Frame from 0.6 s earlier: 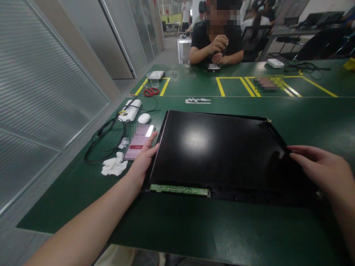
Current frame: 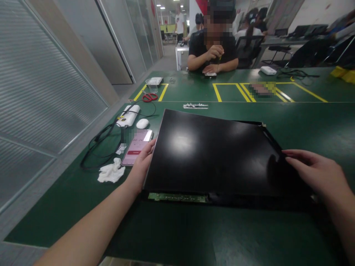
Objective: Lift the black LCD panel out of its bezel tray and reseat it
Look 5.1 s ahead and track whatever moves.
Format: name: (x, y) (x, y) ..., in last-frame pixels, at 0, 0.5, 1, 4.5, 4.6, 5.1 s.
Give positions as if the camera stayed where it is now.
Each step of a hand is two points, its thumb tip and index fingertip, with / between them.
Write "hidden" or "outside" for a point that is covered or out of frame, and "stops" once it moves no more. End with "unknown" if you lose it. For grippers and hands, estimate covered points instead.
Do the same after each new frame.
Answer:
black LCD panel: (219, 154) (218, 153) (217, 153) (334, 133) (331, 133) (328, 134)
left hand: (162, 151)/(160, 140) (165, 153)/(165, 142) (164, 155)/(165, 149) (163, 152)/(176, 153) stops

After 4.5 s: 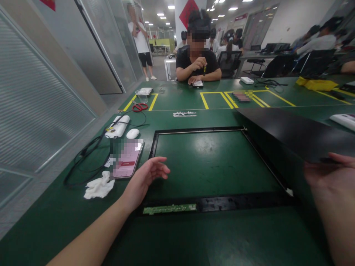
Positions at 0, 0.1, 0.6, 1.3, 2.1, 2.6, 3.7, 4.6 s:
black LCD panel: (300, 133) (298, 134) (296, 134) (288, 133) (282, 132) hidden (194, 161) (201, 161)
left hand: (153, 161)/(167, 161) (153, 161)/(167, 161) (155, 162)/(167, 162) (155, 164)/(167, 162) (154, 159)/(156, 157) (144, 153)/(152, 149) (133, 152)/(133, 146) (150, 157)/(147, 151)
right hand: (326, 148)/(314, 136) (323, 150)/(315, 139) (326, 153)/(331, 148) (310, 152)/(313, 145) (322, 147)/(324, 145) unknown

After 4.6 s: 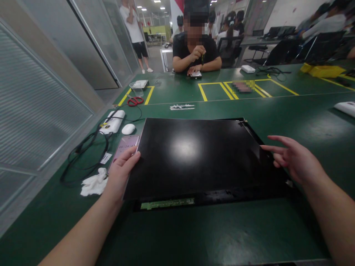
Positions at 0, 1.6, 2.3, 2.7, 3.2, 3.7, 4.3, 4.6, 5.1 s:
left hand: (145, 152)/(142, 147) (151, 155)/(150, 145) (156, 160)/(148, 149) (158, 162)/(148, 149) (158, 162)/(148, 150) (158, 163)/(148, 150) (158, 161)/(150, 149) (159, 163)/(150, 150) (159, 164)/(149, 151)
right hand: (276, 139)/(268, 138) (265, 144)/(262, 146) unknown

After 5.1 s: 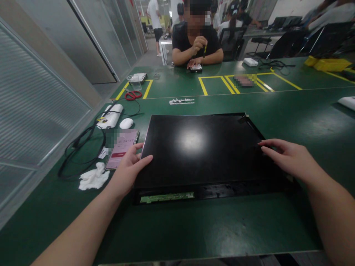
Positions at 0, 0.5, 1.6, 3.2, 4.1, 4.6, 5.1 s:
black LCD panel: (204, 147) (205, 146) (209, 149) stops
left hand: (157, 158)/(148, 145) (155, 154)/(148, 145) (157, 161)/(154, 153) (158, 162)/(154, 152) stops

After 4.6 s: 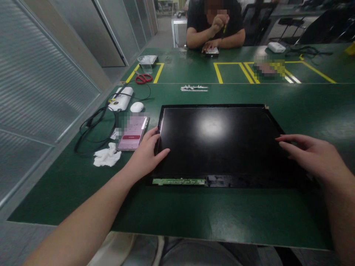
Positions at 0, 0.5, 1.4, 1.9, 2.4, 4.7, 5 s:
left hand: (167, 149)/(163, 137) (168, 148)/(163, 136) (168, 148)/(163, 135) (167, 149)/(168, 136) (175, 159)/(181, 148) (165, 146)/(164, 132) (161, 145)/(163, 129)
right hand: (278, 143)/(277, 140) (280, 142)/(278, 140) (286, 140)/(285, 140) (291, 136)/(291, 132) (264, 150)/(256, 142) unknown

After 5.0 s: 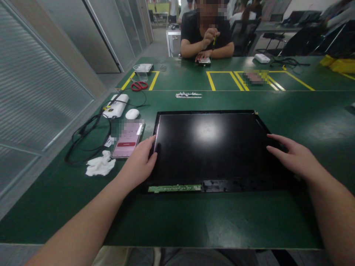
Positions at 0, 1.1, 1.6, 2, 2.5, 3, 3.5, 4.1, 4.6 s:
left hand: (157, 151)/(159, 136) (158, 147)/(153, 135) (156, 144)/(149, 136) (153, 143)/(147, 139) (156, 144)/(147, 136) (161, 146)/(154, 137) (166, 152)/(165, 142) unknown

